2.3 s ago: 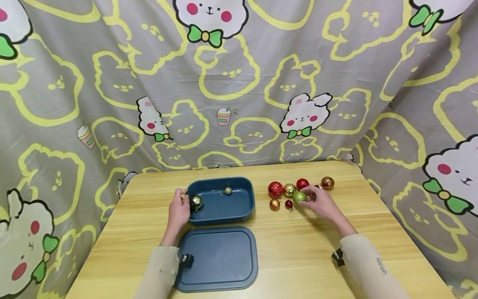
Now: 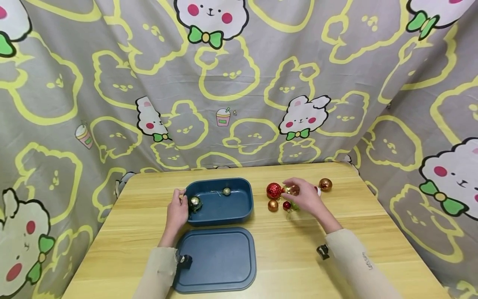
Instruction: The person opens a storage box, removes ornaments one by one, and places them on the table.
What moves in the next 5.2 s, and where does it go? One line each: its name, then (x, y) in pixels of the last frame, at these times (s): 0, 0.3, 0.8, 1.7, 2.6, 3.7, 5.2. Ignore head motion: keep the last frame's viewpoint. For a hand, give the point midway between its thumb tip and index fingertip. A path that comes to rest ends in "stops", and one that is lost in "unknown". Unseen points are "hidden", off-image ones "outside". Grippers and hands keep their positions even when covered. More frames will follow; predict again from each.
right hand: (284, 190) (265, 188) (235, 191) (201, 201) (193, 212) (192, 215) (200, 203)

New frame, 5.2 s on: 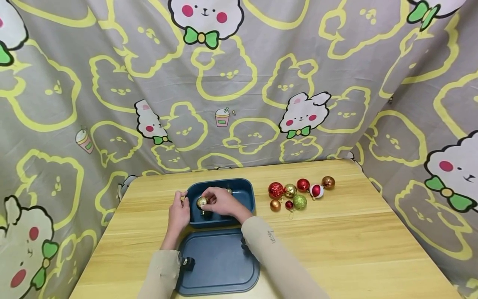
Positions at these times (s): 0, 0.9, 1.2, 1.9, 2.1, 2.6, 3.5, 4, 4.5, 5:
large shiny gold ball ornament: (202, 203) (216, 201) (225, 199) (259, 192) (269, 190) (293, 191) (314, 194) (313, 197) stops
right hand: (200, 205) (214, 203) (223, 201) (259, 191) (270, 191) (294, 192) (315, 195) (315, 197) stops

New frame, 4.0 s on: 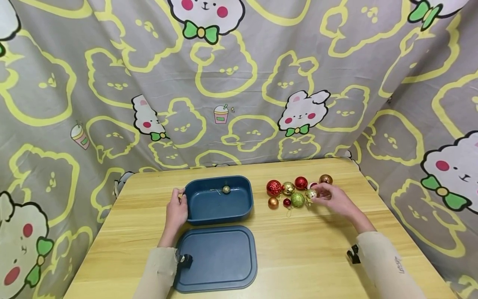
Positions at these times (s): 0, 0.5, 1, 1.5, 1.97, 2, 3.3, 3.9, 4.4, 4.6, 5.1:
right hand: (313, 195) (314, 196) (312, 198) (312, 200) (312, 200) (312, 200) (307, 187) (270, 185) (239, 185) (231, 185) (225, 189)

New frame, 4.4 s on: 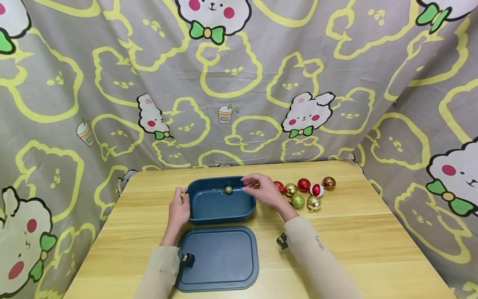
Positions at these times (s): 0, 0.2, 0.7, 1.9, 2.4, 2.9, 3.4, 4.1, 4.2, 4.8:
small gold ball ornament: (229, 189) (229, 189) (229, 189) (227, 191) (224, 197) (223, 200) (222, 199) (221, 197) (221, 196) (222, 192)
right hand: (242, 186) (234, 185) (228, 189) (224, 194) (224, 199) (223, 202) (222, 201) (220, 199) (220, 198) (222, 194)

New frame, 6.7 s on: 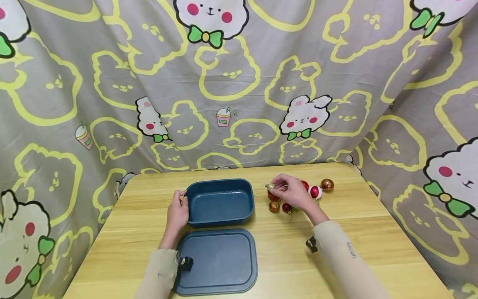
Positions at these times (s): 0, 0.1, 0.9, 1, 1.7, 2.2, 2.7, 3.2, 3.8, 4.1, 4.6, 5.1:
small gold ball ornament: (271, 187) (273, 187) (305, 190) (308, 190) (327, 195) (327, 199) (328, 202) stops
right hand: (272, 189) (274, 189) (306, 193) (311, 193) (329, 197) (330, 201) (330, 204) stops

